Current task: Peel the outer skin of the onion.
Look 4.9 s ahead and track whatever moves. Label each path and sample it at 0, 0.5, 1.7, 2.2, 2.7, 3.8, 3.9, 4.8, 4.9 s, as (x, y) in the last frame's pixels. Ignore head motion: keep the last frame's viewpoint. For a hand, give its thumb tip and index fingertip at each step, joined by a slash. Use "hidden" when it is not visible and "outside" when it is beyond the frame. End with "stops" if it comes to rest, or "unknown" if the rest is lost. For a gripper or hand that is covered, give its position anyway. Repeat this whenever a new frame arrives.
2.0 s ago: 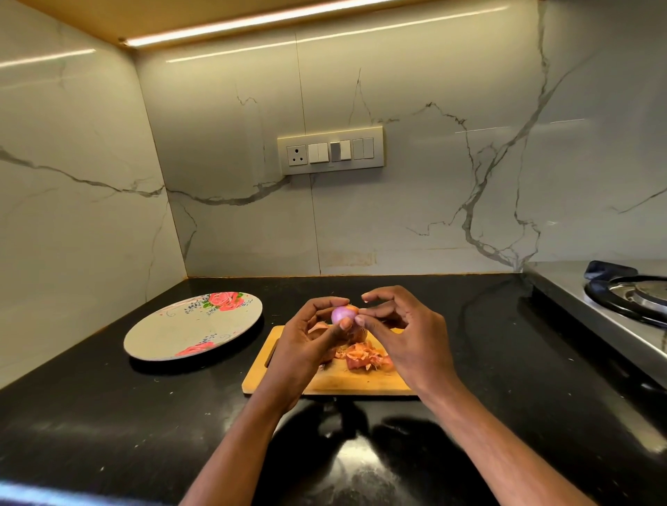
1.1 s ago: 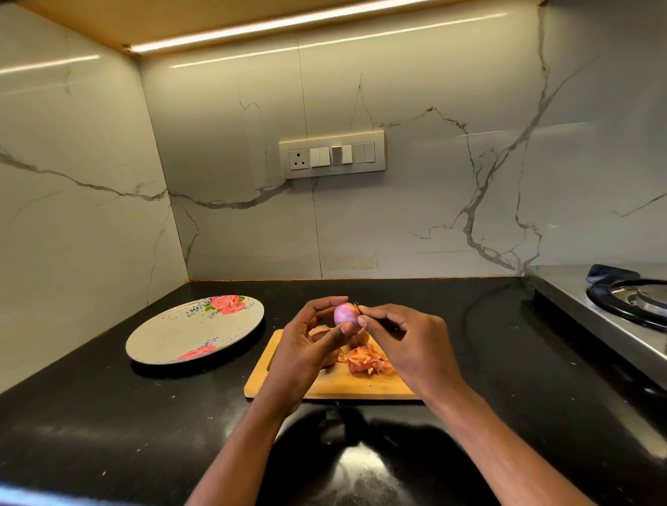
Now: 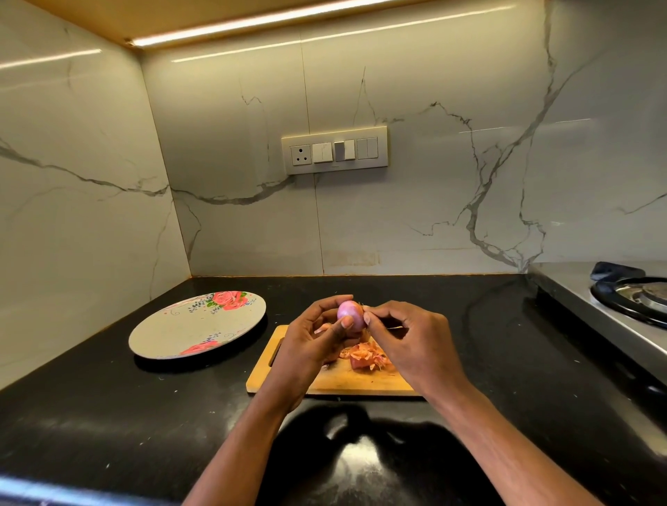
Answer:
right hand: (364, 320)/(364, 312) (370, 312)/(364, 304) (364, 323)/(361, 313) (369, 318)/(366, 312) (368, 320)/(366, 316) (365, 311)/(370, 296) (356, 319)/(364, 297) (364, 317)/(362, 301) (362, 322)/(360, 304)

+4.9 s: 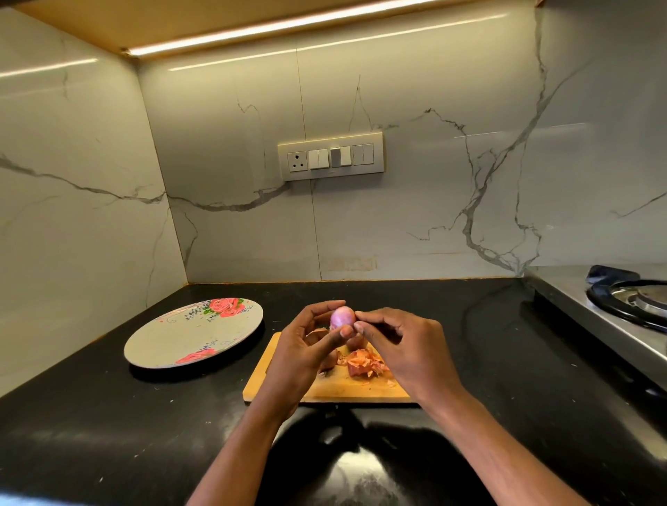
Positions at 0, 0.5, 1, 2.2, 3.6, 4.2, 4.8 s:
left hand: (351, 332)/(344, 303) (351, 335)/(346, 308) (349, 333)/(344, 305) (361, 338)/(351, 307) (354, 347)/(340, 313) (355, 347)/(342, 313) (353, 338)/(341, 309)

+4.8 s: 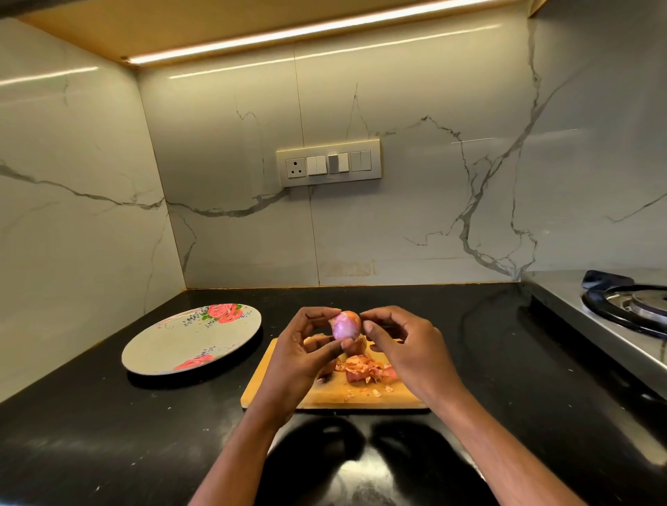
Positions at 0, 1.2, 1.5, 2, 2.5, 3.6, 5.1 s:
small purple onion: (346, 326) (346, 330) (347, 330) (346, 335) (351, 338) stops
left hand: (350, 344)/(339, 315) (354, 349)/(338, 323) (354, 349)/(338, 325) (354, 353)/(343, 324) (357, 355)/(347, 327) (355, 355)/(343, 329) (353, 354)/(349, 328)
right hand: (364, 325)/(359, 317) (360, 330)/(360, 328) (363, 331)/(364, 331) (360, 333)/(358, 325) (366, 335)/(363, 329) stops

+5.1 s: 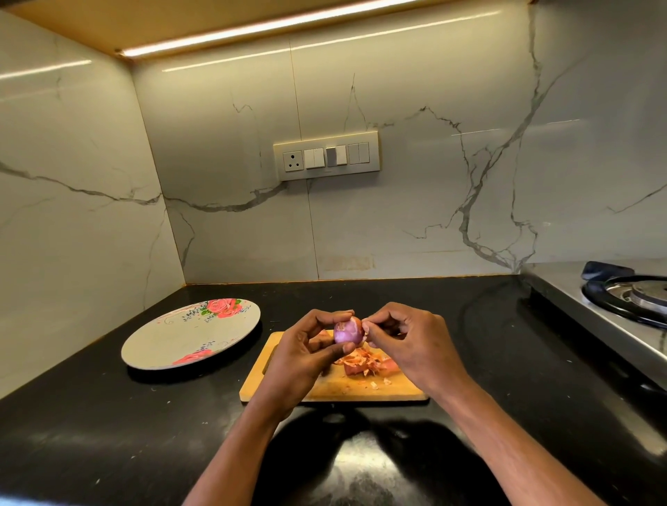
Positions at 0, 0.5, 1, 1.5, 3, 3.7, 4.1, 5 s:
right hand: (366, 328)/(363, 324) (358, 331)/(360, 328) (373, 328)/(373, 312) (363, 324)/(368, 314) (355, 326)/(355, 319) (354, 329)/(362, 305) (358, 334)/(372, 313) (355, 325)/(355, 314)

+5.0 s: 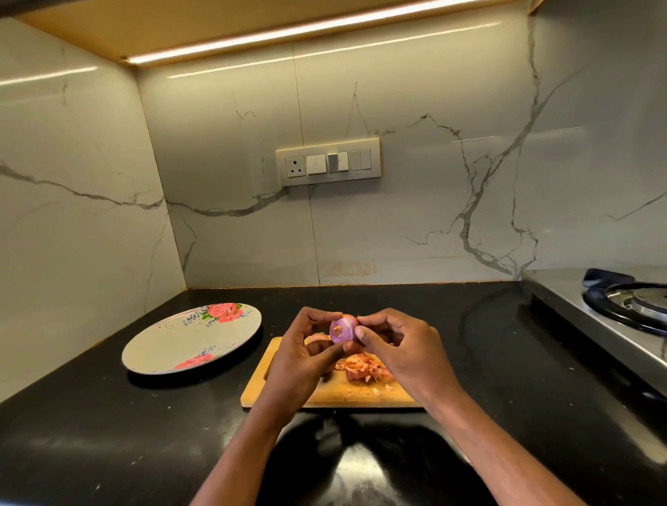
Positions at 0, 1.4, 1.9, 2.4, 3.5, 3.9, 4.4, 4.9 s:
right hand: (357, 331)/(357, 320) (359, 331)/(374, 314) (366, 331)/(362, 324) (359, 330)/(357, 325) (357, 330)/(358, 323) (362, 330)/(362, 329) (360, 328)/(358, 320) (365, 333)/(378, 314)

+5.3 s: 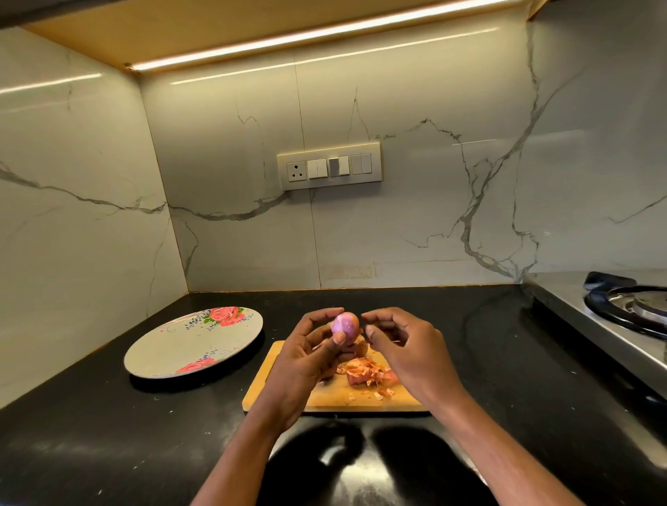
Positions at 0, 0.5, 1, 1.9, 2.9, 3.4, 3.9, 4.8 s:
right hand: (367, 329)/(363, 317) (363, 331)/(360, 329) (360, 330)/(361, 331) (375, 328)/(372, 325) (355, 334)/(356, 323) (362, 338)/(357, 325) (358, 334)/(363, 314) (360, 328)/(356, 318)

